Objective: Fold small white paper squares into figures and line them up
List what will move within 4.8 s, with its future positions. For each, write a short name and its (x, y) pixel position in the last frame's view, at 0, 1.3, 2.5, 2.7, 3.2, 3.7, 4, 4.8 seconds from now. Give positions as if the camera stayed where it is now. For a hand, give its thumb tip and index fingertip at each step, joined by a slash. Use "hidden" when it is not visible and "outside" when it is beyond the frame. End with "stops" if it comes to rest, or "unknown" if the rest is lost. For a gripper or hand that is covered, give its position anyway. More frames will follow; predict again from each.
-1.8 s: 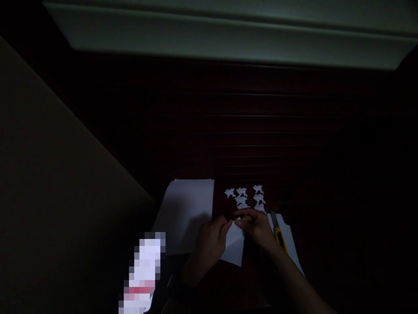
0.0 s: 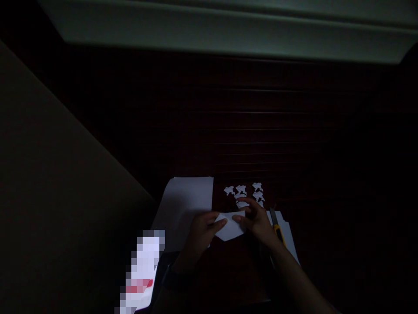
white folded paper square: (229, 225) (235, 222) (235, 216) (234, 215) (233, 216) (233, 212) (233, 211) (237, 214)
left hand: (227, 220)/(228, 216) (230, 218)/(232, 216) (230, 218)/(232, 208) (235, 224)/(234, 207) (231, 220)/(229, 206) (234, 222)/(233, 215) (238, 222)/(231, 211) (228, 215)/(229, 207)
right hand: (238, 218)/(239, 201) (240, 215)/(241, 203) (234, 216)/(236, 210) (237, 213)/(238, 208) (238, 212)/(234, 209) (236, 213)/(236, 210) (237, 213)/(237, 209) (235, 214)/(245, 199)

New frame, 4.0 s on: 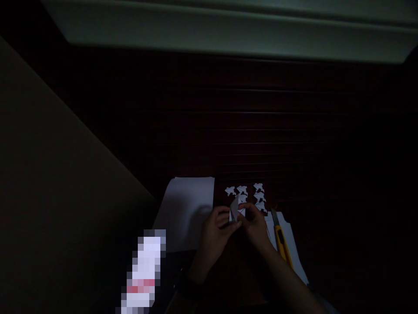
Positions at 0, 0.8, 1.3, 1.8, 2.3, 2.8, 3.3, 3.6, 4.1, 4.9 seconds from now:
white folded paper square: (235, 211) (238, 214) (239, 217) (236, 218) (234, 222) (234, 225) (235, 228) (235, 227) (234, 223) (229, 216)
left hand: (240, 222)/(233, 211) (230, 216)/(231, 208) (232, 217)/(235, 210) (229, 215)/(230, 210) (228, 218)/(232, 214) (229, 221)/(232, 217) (229, 222)/(232, 216) (229, 220)/(231, 215) (230, 217)/(230, 210) (225, 213)/(225, 209)
right hand: (239, 214)/(239, 210) (237, 214)/(246, 199) (239, 217)/(243, 206) (242, 214)/(243, 205) (243, 216)/(242, 205) (241, 219)/(237, 211) (245, 220)/(240, 220) (244, 218)/(242, 221) (239, 223)/(243, 215) (235, 220)/(232, 213)

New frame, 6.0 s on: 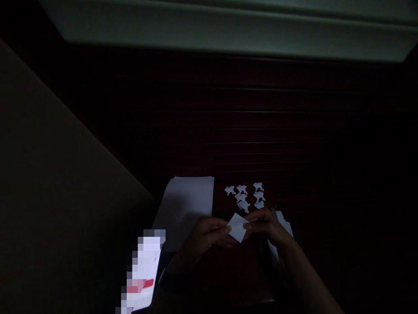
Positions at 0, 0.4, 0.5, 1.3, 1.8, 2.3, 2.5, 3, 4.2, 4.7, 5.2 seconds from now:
white folded paper square: (238, 227) (234, 229) (234, 229) (230, 235) (234, 229) (237, 229) (239, 229) (236, 223) (224, 213) (229, 222) (230, 222)
left hand: (233, 228)/(238, 230) (232, 221)/(234, 225) (232, 221)/(233, 224) (233, 221)/(235, 223) (230, 220)/(232, 225) (232, 221)/(235, 227) (234, 221)/(237, 225) (231, 219)/(231, 224) (222, 209)/(224, 209) (228, 214)/(224, 211) (229, 215)/(228, 212)
right hand: (245, 227)/(241, 226) (240, 229)/(238, 226) (239, 227)/(238, 225) (235, 232)/(235, 235) (237, 225)/(239, 229) (237, 218)/(239, 222) (240, 214)/(243, 222) (240, 215)/(239, 220) (239, 216)/(236, 205) (240, 225)/(233, 217) (236, 219)/(234, 218)

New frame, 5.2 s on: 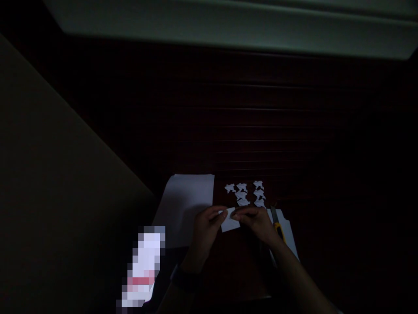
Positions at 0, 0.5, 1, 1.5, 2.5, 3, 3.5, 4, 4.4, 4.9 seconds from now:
white folded paper square: (229, 220) (229, 221) (230, 221) (231, 221) (229, 218) (230, 219) (229, 220) (232, 224) (233, 233) (228, 220)
left hand: (228, 213)/(228, 209) (231, 215)/(228, 207) (231, 216)/(230, 209) (232, 217)/(231, 209) (233, 217)/(232, 210) (236, 219)/(235, 212) (235, 218)/(232, 210) (237, 223)/(234, 211) (238, 231)/(234, 213) (232, 216)/(231, 211)
right hand: (235, 216)/(233, 215) (235, 215)/(233, 215) (236, 213)/(235, 215) (237, 211)/(236, 213) (237, 211)/(236, 209) (239, 210)/(240, 210) (235, 212)/(237, 207) (237, 214)/(239, 208) (234, 219)/(236, 215) (239, 211)/(238, 207)

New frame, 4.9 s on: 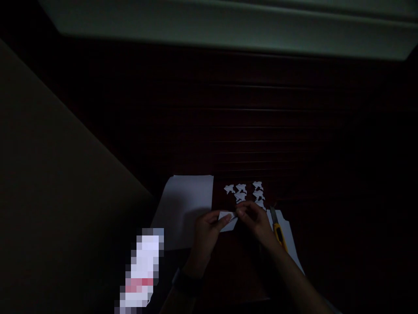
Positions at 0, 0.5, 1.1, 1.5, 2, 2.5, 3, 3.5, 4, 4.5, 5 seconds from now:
white folded paper square: (228, 222) (231, 230) (236, 231) (239, 232) (240, 235) (235, 230) (240, 234) (242, 234) (242, 231) (239, 226) (240, 224)
left hand: (231, 217)/(231, 213) (234, 222)/(233, 221) (234, 224)/(236, 232) (231, 225)/(235, 231) (235, 230)/(235, 236) (228, 227)/(227, 236) (232, 226)/(231, 239) (235, 226)/(234, 237) (234, 226)/(235, 236) (231, 221)/(233, 234) (232, 222)/(235, 231)
right hand: (239, 213)/(238, 208) (235, 230)/(234, 217) (235, 232)/(233, 214) (238, 237)/(232, 219) (239, 238)/(233, 218) (241, 245)/(237, 211) (241, 244)/(236, 236) (240, 245)/(234, 239) (239, 241)/(236, 239) (235, 228)/(236, 227) (235, 226)/(237, 222)

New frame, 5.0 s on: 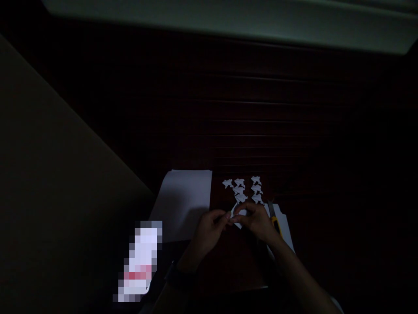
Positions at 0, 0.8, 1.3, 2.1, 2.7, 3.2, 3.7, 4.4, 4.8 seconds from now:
left hand: (230, 214)/(233, 222) (231, 214)/(232, 222) (230, 214)/(231, 222) (230, 216)/(231, 226) (229, 216)/(229, 226) (228, 217)/(230, 226) (228, 211)/(230, 223) (231, 211)/(228, 217) (230, 211)/(229, 215)
right hand: (233, 218)/(235, 214) (235, 218)/(237, 213) (233, 222)/(236, 211) (233, 224)/(237, 214) (233, 227)/(235, 204) (233, 228)/(232, 208) (234, 226)/(233, 205) (235, 213)/(235, 201) (236, 213)/(235, 203)

